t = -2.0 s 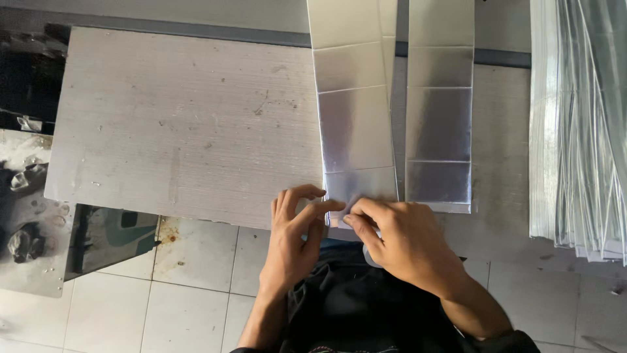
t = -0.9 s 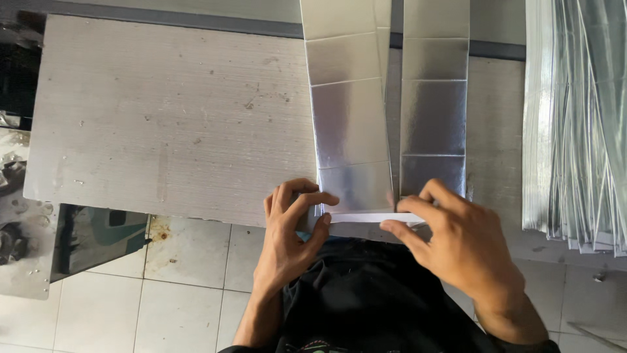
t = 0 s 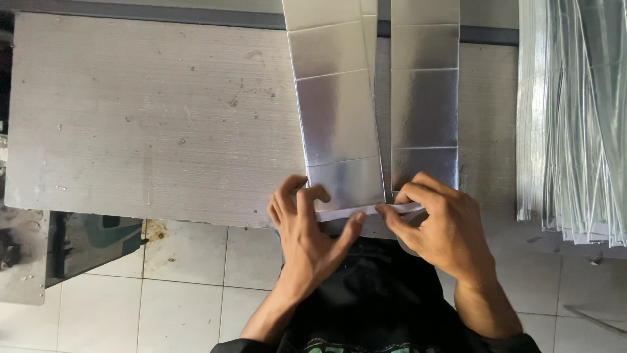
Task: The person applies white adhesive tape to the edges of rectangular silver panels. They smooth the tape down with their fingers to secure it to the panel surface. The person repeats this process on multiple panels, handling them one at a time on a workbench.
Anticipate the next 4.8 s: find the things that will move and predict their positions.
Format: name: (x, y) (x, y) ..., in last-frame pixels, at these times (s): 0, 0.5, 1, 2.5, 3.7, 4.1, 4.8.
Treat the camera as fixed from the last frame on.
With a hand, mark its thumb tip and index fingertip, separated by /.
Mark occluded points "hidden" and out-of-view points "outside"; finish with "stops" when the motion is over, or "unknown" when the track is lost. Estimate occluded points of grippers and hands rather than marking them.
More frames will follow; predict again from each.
white adhesive tape roll: (411, 240) (412, 240) (411, 244) (496, 270) (345, 249) (348, 242) (411, 233)
creased silver panel: (333, 85) (333, 85) (333, 85) (433, 85) (426, 86) stops
left hand: (363, 215)/(327, 198) (316, 217)/(327, 199) (377, 200)/(385, 155) (434, 216)/(474, 184) (289, 214)/(309, 193) (306, 213)/(309, 194) (310, 212)/(312, 195)
right hand: (380, 209)/(403, 209) (382, 208)/(407, 213) (395, 199)/(392, 212) (558, 256)/(509, 244) (323, 213)/(327, 217) (325, 214)/(331, 218) (387, 210)/(404, 209)

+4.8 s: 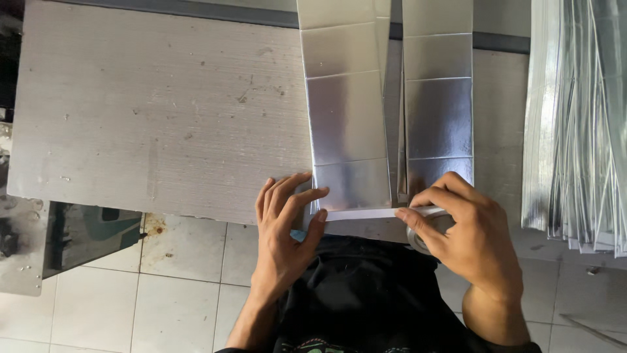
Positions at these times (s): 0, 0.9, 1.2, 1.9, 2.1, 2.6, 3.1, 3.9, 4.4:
white adhesive tape roll: (422, 236) (424, 241) (424, 241) (477, 251) (489, 258) (497, 287) (430, 254) (350, 250) (373, 247)
creased silver panel: (344, 86) (344, 86) (344, 86) (341, 86) (343, 88) (438, 93) stops
left hand: (321, 211)/(324, 194) (379, 202)/(393, 159) (397, 203)/(397, 161) (387, 220)/(397, 178) (386, 224)/(395, 190) (466, 213)/(488, 199) (324, 212)/(344, 200) (304, 218)/(327, 200) (317, 215)/(328, 202)
right hand: (398, 212)/(415, 212) (386, 212)/(415, 207) (420, 203)/(426, 217) (516, 235)/(485, 221) (524, 226)/(499, 206) (550, 300)/(523, 264) (428, 242)/(419, 248) (335, 217)/(332, 212) (336, 215)/(340, 216)

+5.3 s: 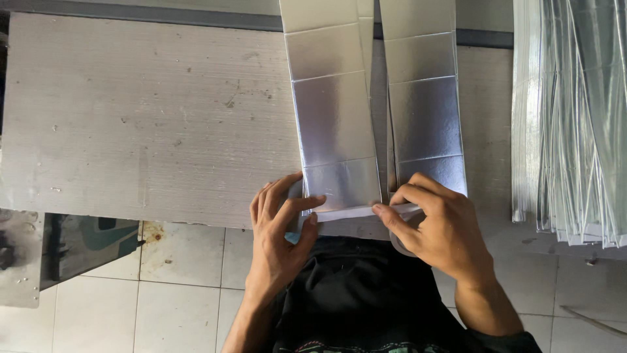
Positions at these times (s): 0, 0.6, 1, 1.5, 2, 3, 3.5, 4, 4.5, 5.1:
white adhesive tape roll: (405, 237) (402, 242) (404, 247) (404, 246) (428, 267) (486, 267) (492, 300) (417, 264) (339, 252) (334, 256)
creased silver panel: (330, 86) (330, 86) (330, 86) (330, 86) (330, 86) (368, 69) (427, 86) stops
left hand: (312, 217)/(321, 201) (341, 210)/(328, 197) (309, 216)/(329, 203) (373, 207)/(386, 162) (381, 201)/(381, 159) (397, 218)/(421, 199) (455, 210)/(477, 186) (309, 222)/(321, 215) (290, 222)/(312, 204) (293, 220)/(311, 205)
right hand: (374, 209)/(396, 213) (371, 209)/(394, 212) (375, 207)/(397, 216) (393, 198)/(387, 215) (399, 251)/(424, 269) (518, 241)/(495, 206) (547, 325)/(503, 246) (430, 263)/(399, 243) (327, 227)/(337, 238) (324, 216)/(327, 224)

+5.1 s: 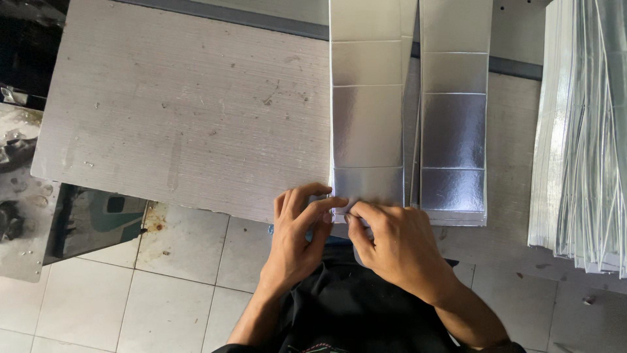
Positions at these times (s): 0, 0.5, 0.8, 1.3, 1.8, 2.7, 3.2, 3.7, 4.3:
white adhesive tape roll: (361, 255) (386, 253) (401, 251) (427, 249) (429, 254) (429, 257) (429, 256) (508, 292) (494, 279)
creased silver panel: (367, 96) (367, 96) (367, 96) (367, 96) (367, 96) (367, 96) (367, 96) (367, 96) (381, 94)
left hand: (325, 216)/(344, 202) (334, 216)/(346, 202) (334, 220)/(346, 203) (338, 217)/(349, 204) (341, 217)/(350, 205) (340, 215)/(346, 197) (403, 211)/(416, 168) (411, 211)/(416, 170) (416, 225)/(428, 194)
right hand: (354, 216)/(356, 223) (354, 217)/(361, 227) (349, 220)/(358, 214) (405, 222)/(428, 227) (398, 217)/(427, 227) (399, 218)/(428, 227) (419, 210)/(409, 220) (537, 311)/(518, 299) (521, 270)/(504, 225)

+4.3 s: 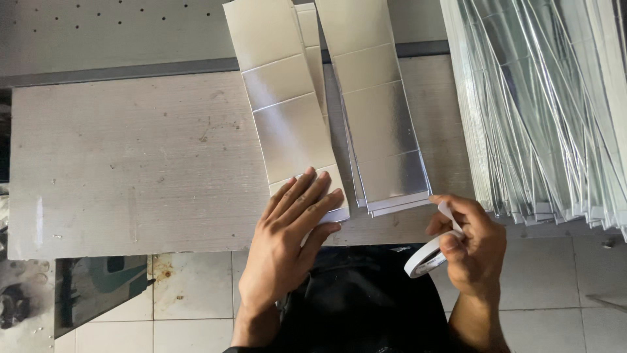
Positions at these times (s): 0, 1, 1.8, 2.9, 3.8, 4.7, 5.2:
white adhesive tape roll: (432, 255) (372, 256) (316, 266) (369, 242) (371, 246) (374, 247) (416, 287)
creased silver panel: (286, 110) (384, 95) stops
left hand: (336, 224)/(339, 193) (291, 230)/(298, 218) (268, 234)/(279, 223) (279, 231)/(283, 223) (319, 222)/(288, 216) (334, 212)/(334, 168) (337, 213)/(336, 173)
right hand: (446, 241)/(437, 200) (371, 241)/(378, 253) (291, 227)/(299, 231) (341, 220)/(362, 222) (339, 217)/(370, 219) (355, 203)/(370, 227) (428, 321)/(427, 293)

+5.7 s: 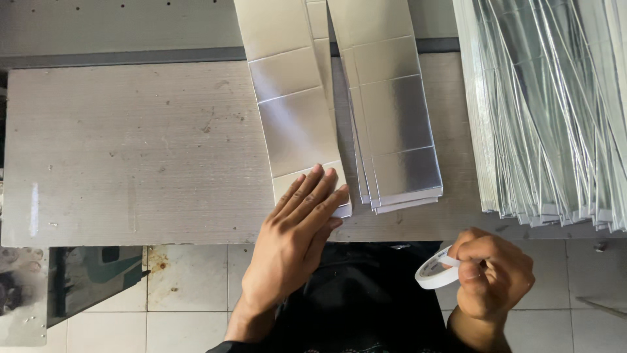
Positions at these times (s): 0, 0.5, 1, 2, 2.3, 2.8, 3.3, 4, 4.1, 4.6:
white adhesive tape roll: (440, 269) (448, 293) (358, 251) (310, 257) (310, 258) (310, 258) (363, 233) (376, 239) stops
creased silver panel: (293, 104) (391, 91) (386, 93) stops
left hand: (337, 219)/(347, 188) (429, 202)/(442, 182) (270, 227)/(278, 211) (268, 229)/(281, 213) (270, 226)/(281, 213) (277, 224)/(281, 212) (278, 226)/(282, 212) (283, 224)/(287, 212) (283, 224)/(287, 212) (308, 216)/(292, 212)
right hand: (467, 266)/(464, 265) (472, 316)/(447, 261) (353, 234)/(356, 247) (294, 223)/(299, 227) (296, 223)/(299, 226) (296, 222)/(302, 227) (335, 229)/(351, 209) (347, 212)/(375, 219) (345, 212)/(375, 219) (342, 214)/(371, 222)

